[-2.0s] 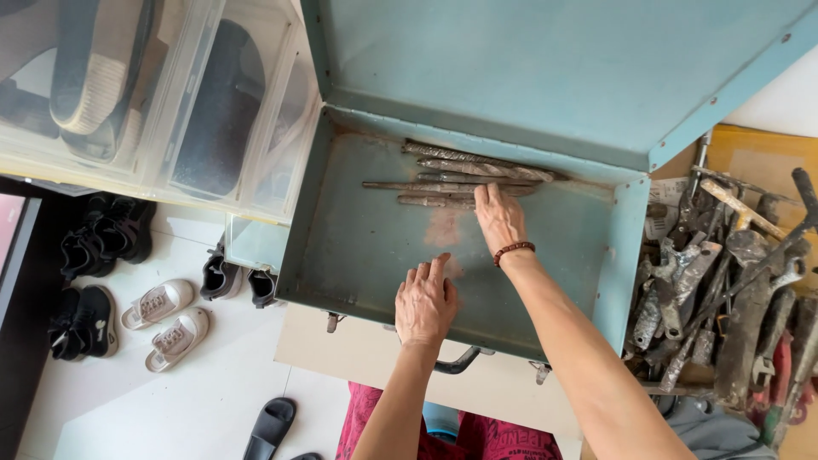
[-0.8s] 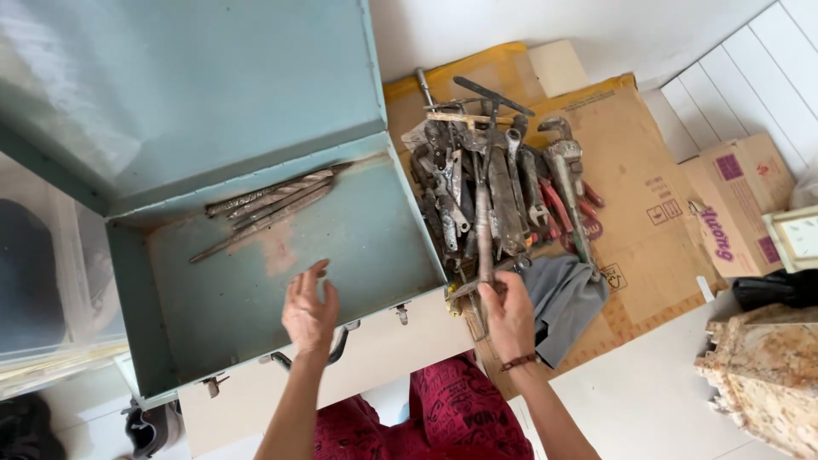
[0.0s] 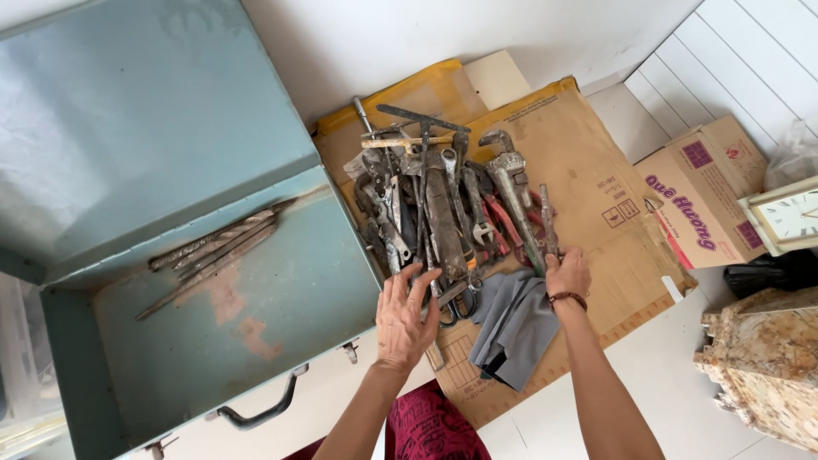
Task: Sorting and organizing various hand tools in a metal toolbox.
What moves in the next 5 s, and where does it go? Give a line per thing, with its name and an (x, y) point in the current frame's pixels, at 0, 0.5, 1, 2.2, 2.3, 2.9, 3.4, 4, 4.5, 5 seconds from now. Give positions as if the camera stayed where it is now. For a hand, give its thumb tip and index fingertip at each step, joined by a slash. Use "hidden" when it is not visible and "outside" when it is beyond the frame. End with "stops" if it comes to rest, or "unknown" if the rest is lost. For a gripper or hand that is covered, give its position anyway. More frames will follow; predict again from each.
short gray steel chisel bit: (550, 233) (546, 197) (531, 192) (547, 197) stops
long rusty metal file: (208, 271) (208, 271) (208, 271) (208, 271) (208, 271) (222, 281) (238, 300) (330, 313) (523, 240) (584, 215)
left hand: (430, 299)/(433, 270) (446, 290)/(447, 250) (449, 290)/(450, 247) (261, 305)/(243, 284) (226, 320)/(206, 302) (164, 322)/(163, 308) (175, 342)/(166, 336) (250, 313)/(247, 306) (433, 237)/(440, 222) (529, 211)/(535, 183)
right hand: (549, 254)/(564, 251) (556, 213)/(567, 206) (544, 194)/(541, 184) (289, 274)/(289, 265) (273, 283)/(272, 273) (251, 307)/(252, 298) (254, 284)/(264, 288) (310, 284)/(314, 290) (513, 222)/(515, 228) (573, 201)/(578, 198)

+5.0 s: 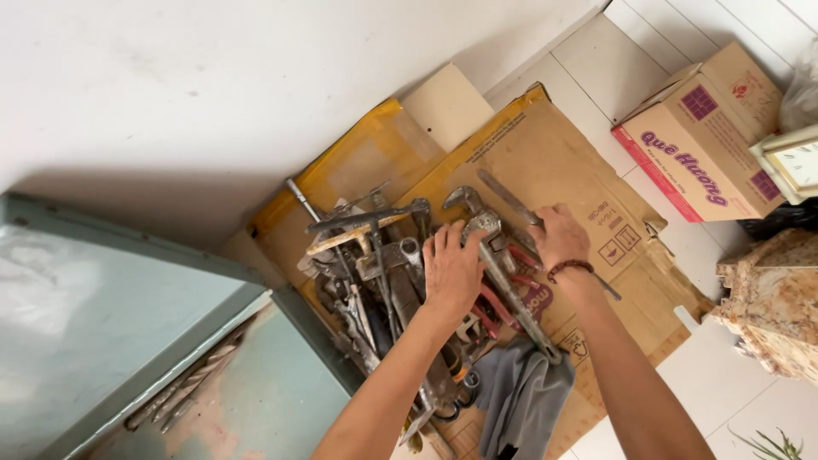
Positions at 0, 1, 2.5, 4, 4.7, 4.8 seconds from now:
long rusty metal file: (547, 233) (514, 224) hidden (530, 212) stops
large twist drill bit: (196, 379) (196, 379) (204, 381) (222, 391) (532, 201) (542, 183)
left hand: (479, 264)/(480, 232) (471, 266)/(474, 234) (179, 421)/(165, 408) (231, 437)/(213, 433) (441, 353)/(429, 318) (442, 347)/(435, 313)
right hand: (531, 225)/(537, 217) (508, 212)/(506, 201) (229, 380)/(243, 381) (237, 406)/(243, 392) (537, 236)/(548, 225) (552, 211)/(559, 199)

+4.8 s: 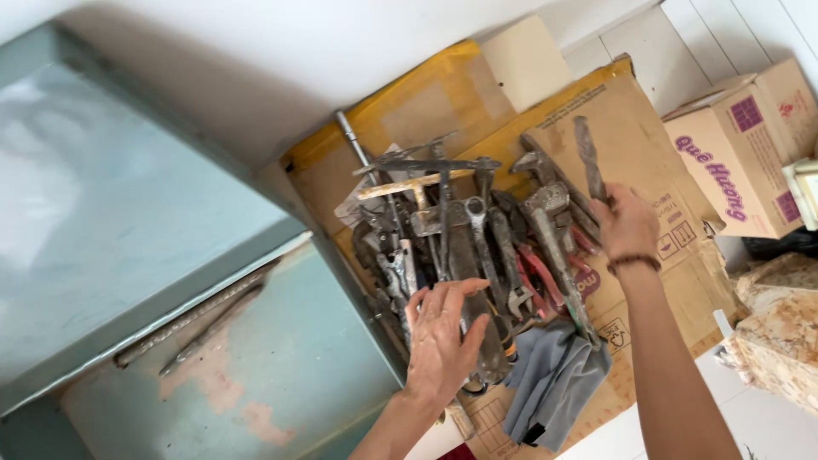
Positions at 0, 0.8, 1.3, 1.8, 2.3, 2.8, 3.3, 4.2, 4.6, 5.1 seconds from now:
large twist drill bit: (593, 172) (555, 163) (640, 122) stops
dark steel chisel bit with slotted shank: (211, 330) (211, 330) (211, 330) (225, 316) (259, 342) (264, 384) (451, 342) (411, 323) (410, 312) (418, 312)
pointed ribbed rebar chisel: (194, 313) (194, 313) (194, 313) (193, 316) (221, 317) (230, 316) (264, 331) (319, 308) (341, 290) (331, 286)
left hand: (487, 322)/(485, 286) (485, 276)/(496, 256) (282, 346)/(281, 329) (171, 346)/(162, 328) (191, 348)/(190, 326) (200, 346)/(200, 329) (237, 377)/(232, 365) (332, 347)/(318, 340) (352, 324)/(339, 319) (347, 314)/(311, 303)
right hand: (594, 203)/(603, 192) (577, 187)/(578, 169) (318, 345)/(312, 330) (236, 326)/(225, 314) (268, 344)/(266, 335) (305, 395)/(313, 381) (472, 384)/(483, 368) (420, 348)/(425, 334) (417, 337)/(420, 326) (422, 333)/(425, 322)

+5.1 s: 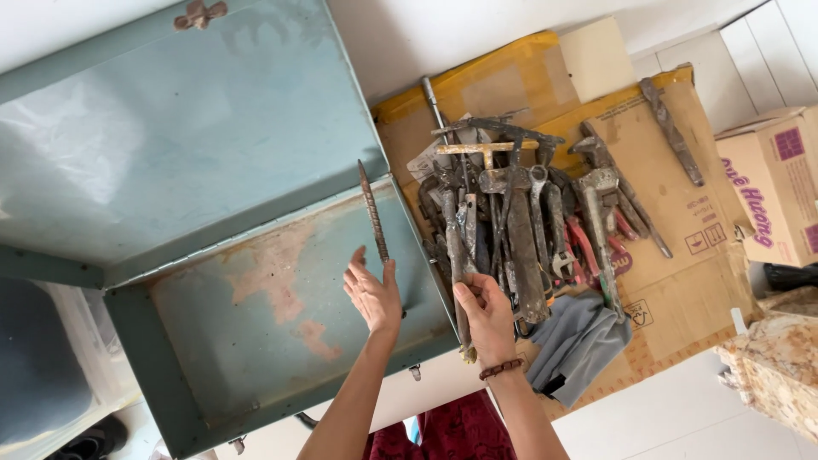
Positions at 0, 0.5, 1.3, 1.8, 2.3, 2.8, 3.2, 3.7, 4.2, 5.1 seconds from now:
large twist drill bit: (672, 132) (672, 132) (672, 132) (672, 132) (666, 125) (630, 172) (622, 172) (621, 174) (638, 172) (638, 172)
dark steel chisel bit with slotted shank: (458, 266) (457, 267) (651, 175) (630, 173) (636, 174) hidden hidden hidden (628, 164) (628, 164)
left hand: (391, 264)/(361, 250) (447, 247)/(428, 224) (654, 172)/(629, 148) (628, 189)/(650, 161) (623, 196)/(637, 167) (622, 193)/(645, 150) (610, 205)/(630, 171) (619, 226)/(642, 186) (467, 247)/(481, 209) (334, 306)/(335, 274)
right hand: (459, 284)/(460, 278) (457, 287)/(459, 280) (648, 215)/(660, 209) (631, 194)/(639, 187) (662, 156)/(684, 142) (639, 203)/(647, 202) (627, 204)/(645, 192) (625, 202)/(642, 190) (494, 241)/(496, 230) (390, 256)/(394, 252)

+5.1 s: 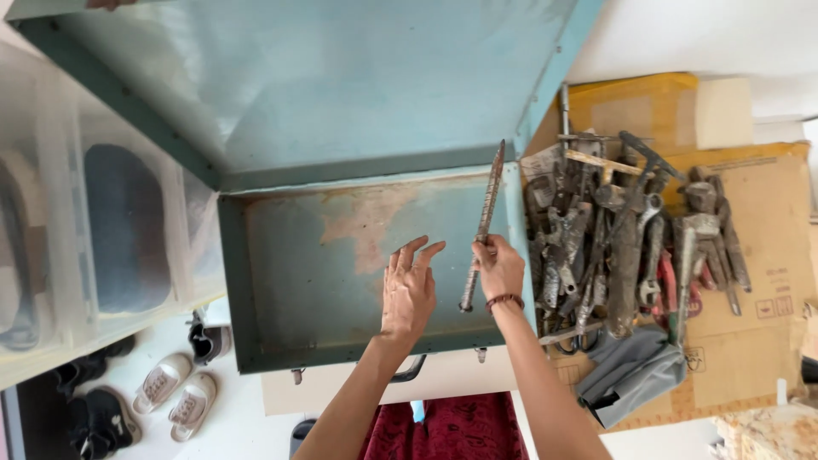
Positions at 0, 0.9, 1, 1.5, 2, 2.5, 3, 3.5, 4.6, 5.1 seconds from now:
pointed ribbed rebar chisel: (484, 226) (750, 266) (742, 259) (706, 245) (726, 231) stops
gray and black cloth: (631, 373) (631, 373) (631, 373) (631, 373) (631, 373) (647, 392) (646, 411) (527, 318) (405, 308) (378, 344)
left hand: (424, 273)/(439, 243) (697, 296)/(728, 285) (706, 295)/(740, 283) (706, 295)/(744, 281) (703, 297)/(739, 286) (694, 336)/(734, 329) (626, 344)/(657, 333) (513, 293)/(492, 269) (381, 309)/(394, 292) (406, 323)/(392, 289)
right hand: (476, 245)/(478, 243) (755, 294)/(767, 290) (754, 283)/(764, 278) (731, 267)/(738, 261) (765, 312)/(784, 298) (627, 387)/(656, 404) (677, 401)/(664, 420) (538, 329)/(539, 297) (461, 259)/(444, 250) (361, 349)/(411, 286)

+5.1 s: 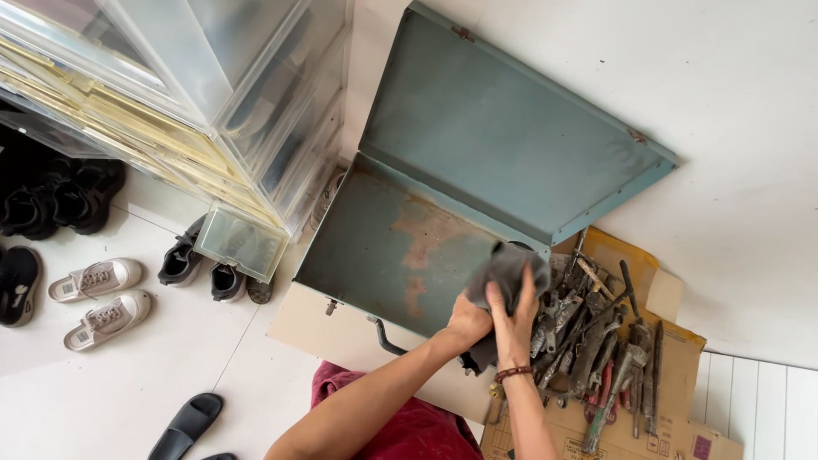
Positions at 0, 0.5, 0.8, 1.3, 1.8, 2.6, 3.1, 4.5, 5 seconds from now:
gray and black cloth: (506, 291) (503, 308) (499, 315) (517, 337) (517, 308) (535, 288) (569, 285) (543, 103) (475, 92)
left hand: (503, 296)/(494, 269) (471, 272)/(460, 260) (457, 266)/(467, 238) (507, 302)/(512, 287) (500, 247)/(503, 243) (517, 238)/(519, 232) (548, 260)/(542, 241) (436, 214)/(441, 196) (427, 219)/(433, 203)
right hand: (488, 290)/(537, 267) (551, 305)/(545, 303) (552, 304)/(544, 309) (561, 294)/(548, 298) (571, 293)/(568, 301) (563, 272)/(554, 273) (554, 258)/(549, 256) (493, 97)/(543, 76) (408, 135)/(404, 96)

